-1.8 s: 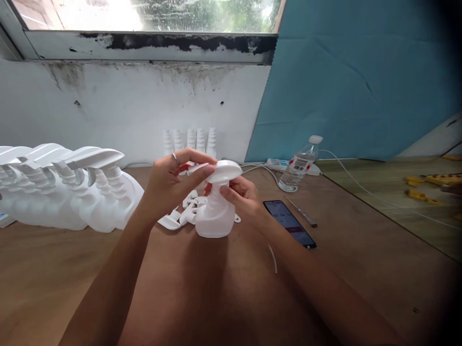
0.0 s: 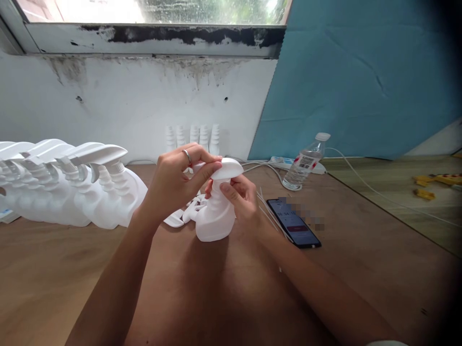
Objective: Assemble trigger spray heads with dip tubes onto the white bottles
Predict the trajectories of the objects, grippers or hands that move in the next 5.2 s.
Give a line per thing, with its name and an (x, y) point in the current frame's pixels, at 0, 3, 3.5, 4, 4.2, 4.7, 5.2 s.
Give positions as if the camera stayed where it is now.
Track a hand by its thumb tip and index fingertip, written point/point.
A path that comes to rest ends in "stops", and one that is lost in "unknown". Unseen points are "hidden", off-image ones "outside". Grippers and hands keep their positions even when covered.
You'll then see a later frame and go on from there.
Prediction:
white spray bottle with trigger head: (217, 210) hidden hidden (50, 221) stops
white trigger spray head: (174, 221) (174, 221) (174, 221) (174, 221) (174, 221) (182, 221) (214, 233)
right hand: (221, 184)/(216, 180) (181, 308)/(168, 271) (180, 306)/(170, 274) (202, 263)/(200, 264) (229, 229)/(225, 229) (242, 218)/(236, 217) (234, 214)/(232, 214)

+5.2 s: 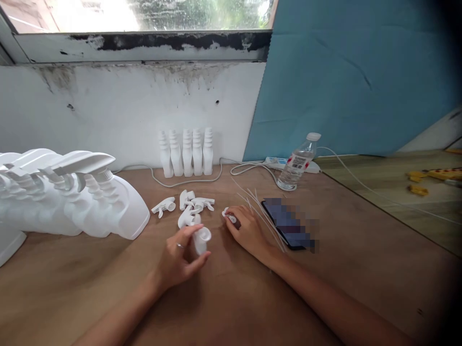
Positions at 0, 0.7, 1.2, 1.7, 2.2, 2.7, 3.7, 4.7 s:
white trigger spray head: (201, 239) (208, 242) (207, 240) (207, 240) (205, 242) (206, 243) (209, 243) (210, 244)
thin translucent dip tube: (260, 232) (260, 232) (260, 232) (260, 232) (260, 232) (261, 241) (251, 202) (241, 196)
small white gasket ring: (225, 213) (210, 237) (207, 237) (206, 237) hidden hidden hidden hidden
left hand: (204, 250)/(200, 226) (209, 252)/(209, 231) (206, 249)/(210, 240) (207, 249)/(212, 244) (206, 250)/(211, 244) (207, 250)/(210, 242) (210, 252)/(218, 237) (212, 253)/(218, 238)
right hand: (227, 217)/(225, 218) (218, 245)/(213, 241) (215, 248)/(208, 241) (214, 247)/(203, 242) (233, 225)/(226, 224) (261, 241)/(269, 250) (225, 228)/(223, 229) (219, 238)/(216, 242)

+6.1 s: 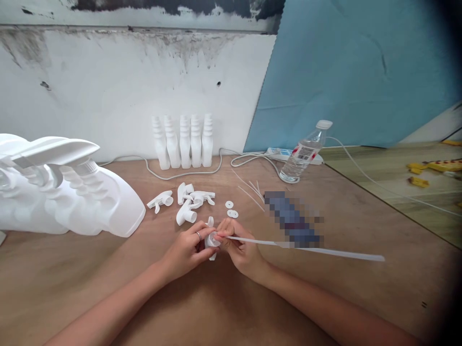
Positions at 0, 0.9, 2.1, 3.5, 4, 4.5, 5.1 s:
white plastic bottle: (160, 144) (160, 144) (160, 141) (175, 143) (203, 152) (223, 206) (226, 216)
white trigger spray head: (212, 239) (209, 236) (240, 232) hidden (353, 158) (287, 143) (242, 159)
thin translucent dip tube: (296, 247) (204, 193) (201, 196) hidden (275, 145) hidden hidden
left hand: (216, 248)/(222, 236) (212, 232)/(202, 226) (173, 160)/(157, 147) (159, 154)/(160, 140) (179, 161)/(187, 144) (208, 216)/(219, 195) (223, 230)/(225, 198)
right hand: (220, 236)/(223, 243) (221, 247)/(208, 236) (233, 238)/(232, 221) unknown

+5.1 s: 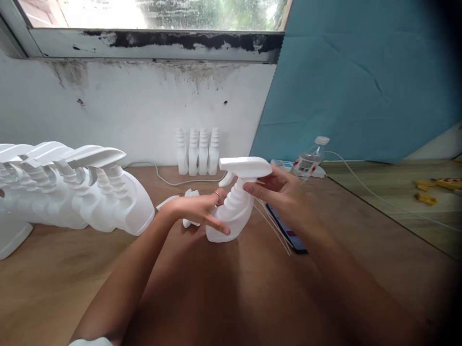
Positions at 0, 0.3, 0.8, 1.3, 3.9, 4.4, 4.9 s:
white plastic bottle: (230, 213) (226, 217) (223, 219) (224, 222) hidden hidden (53, 215)
white trigger spray head: (244, 168) (236, 174) (233, 174) (234, 175) hidden hidden hidden
left hand: (227, 230)/(229, 203) (234, 175)/(234, 161) (235, 176)/(234, 173) (237, 181)/(229, 178) unknown
right hand: (245, 185)/(245, 172) (235, 189)/(236, 173) (231, 190)/(230, 177) (232, 191)/(231, 178) (195, 266)/(185, 246) (196, 266)/(184, 249) (217, 238)/(208, 240)

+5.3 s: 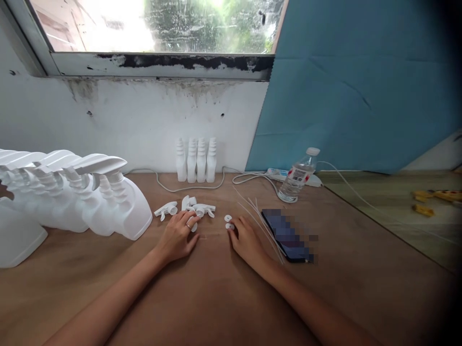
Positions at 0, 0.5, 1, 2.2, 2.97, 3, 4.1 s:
white trigger spray head: (193, 221) (198, 231) stops
thin translucent dip tube: (254, 217) (254, 217) (254, 217) (254, 217) (241, 208) (241, 208) (228, 198)
small white gasket ring: (230, 226) (200, 225) (198, 226) hidden hidden hidden hidden
left hand: (197, 232)/(201, 220) (196, 234)/(197, 221) (197, 238)/(199, 222) (196, 241)/(202, 232) (196, 241)/(202, 234) (196, 241)/(202, 234) (199, 243)/(206, 232)
right hand: (232, 228)/(229, 227) (206, 234)/(202, 226) (203, 236)/(198, 227) (234, 219)/(229, 217) (248, 220)/(246, 220) (247, 220)/(245, 220) (216, 222)/(216, 225)

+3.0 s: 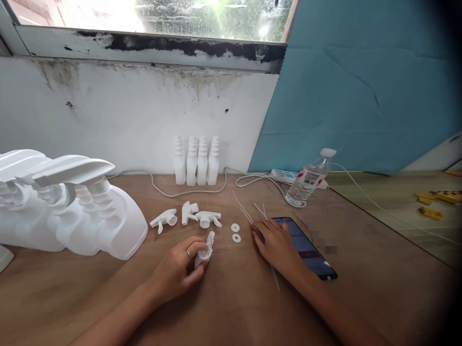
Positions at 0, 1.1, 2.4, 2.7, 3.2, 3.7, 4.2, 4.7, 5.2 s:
white trigger spray head: (205, 252) (208, 253) (207, 255) (207, 256) (206, 256) (206, 259) (211, 258) outside (429, 259)
thin translucent dip tube: (249, 216) (240, 208) (270, 229) (266, 227) (261, 251) (239, 219) (245, 209) (274, 179) (259, 186)
left hand: (201, 263)/(209, 253) (206, 264)/(214, 251) (207, 266)/(215, 253) (207, 266)/(216, 251) (212, 263)/(215, 258) (188, 198)/(188, 189) (180, 173)/(173, 167) (164, 171)/(164, 159) (165, 170)/(168, 155)
right hand: (257, 231)/(253, 230) (226, 240)/(226, 241) (218, 246)/(215, 251) (216, 249)/(210, 253) (210, 252)/(212, 263) (209, 257)/(208, 255) (214, 260)/(212, 247) (407, 221)/(392, 272) (356, 210)/(353, 248)

